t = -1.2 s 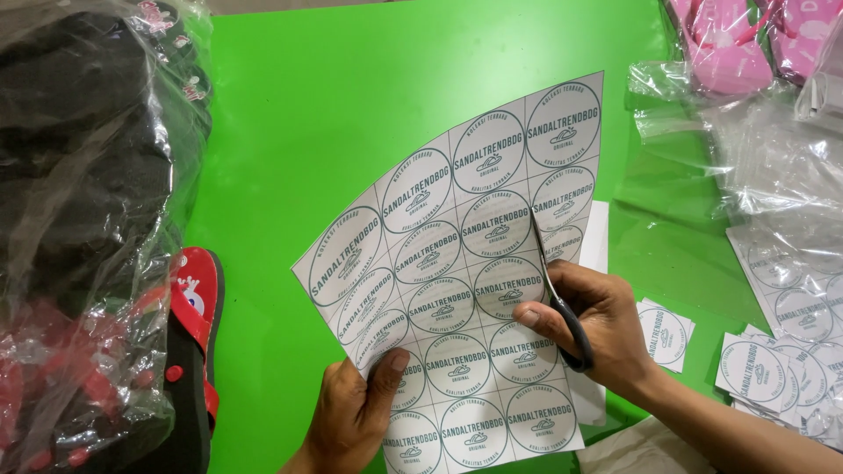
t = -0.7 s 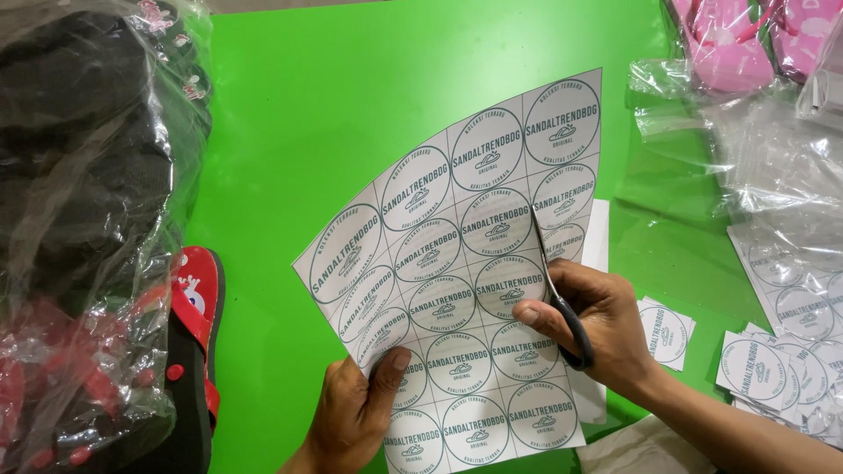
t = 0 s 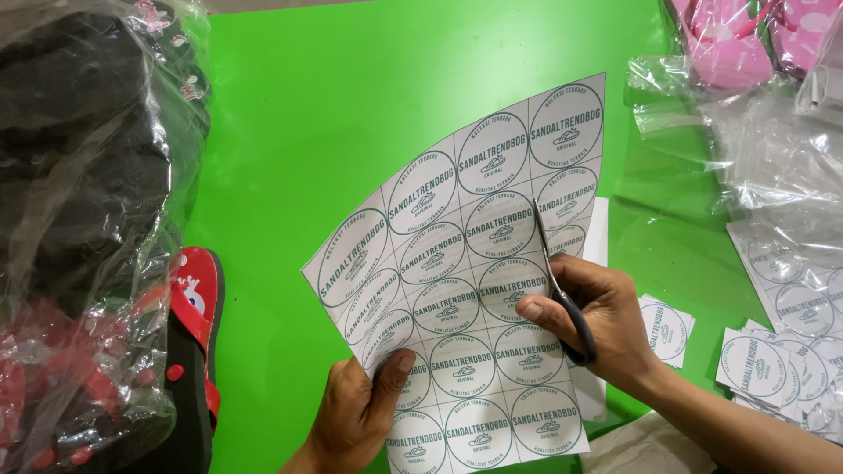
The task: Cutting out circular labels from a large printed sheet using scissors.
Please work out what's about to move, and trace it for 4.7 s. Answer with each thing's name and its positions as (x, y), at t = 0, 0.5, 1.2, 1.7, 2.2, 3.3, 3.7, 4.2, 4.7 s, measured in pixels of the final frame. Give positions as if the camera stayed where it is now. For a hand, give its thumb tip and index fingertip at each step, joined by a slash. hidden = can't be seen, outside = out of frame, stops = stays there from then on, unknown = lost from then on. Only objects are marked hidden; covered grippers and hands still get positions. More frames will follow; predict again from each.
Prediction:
white sheet of printed circular labels: (464, 283) (463, 283) (470, 287) (478, 293) (479, 294) (483, 301) (490, 305) (489, 305) (494, 314)
black-handled scissors: (556, 288) (556, 287) (560, 284) (565, 282) (565, 281) (571, 275) (576, 271) (575, 270) (583, 268)
left hand: (406, 359)/(413, 325) (408, 358)/(413, 323) (412, 361)/(416, 326) (414, 364)/(420, 328) (415, 364)/(423, 328) (422, 365)/(433, 334) (424, 371)/(435, 355) (424, 370)/(435, 342) (428, 374)/(431, 372)
right hand: (520, 301)/(575, 316) (519, 300)/(572, 318) (523, 297)/(575, 315) (526, 295)/(579, 311) (528, 294)/(576, 313) (533, 287)/(573, 307) (540, 282)/(570, 302) (538, 283)/(549, 293) (546, 279)/(574, 299)

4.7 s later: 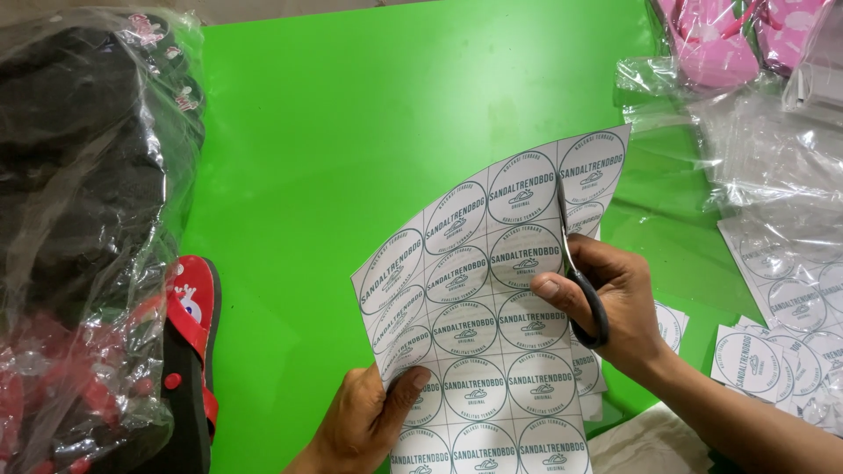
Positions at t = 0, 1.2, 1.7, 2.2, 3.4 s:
white sheet of printed circular labels: (486, 315) (491, 321) (491, 321) (495, 327) (497, 329)
black-handled scissors: (572, 267) (580, 262) (578, 261) (585, 258) (587, 256)
right hand: (535, 279)/(564, 298) (544, 270)/(587, 294) (540, 272)/(585, 297) (549, 267)/(563, 282) (548, 266)/(562, 281)

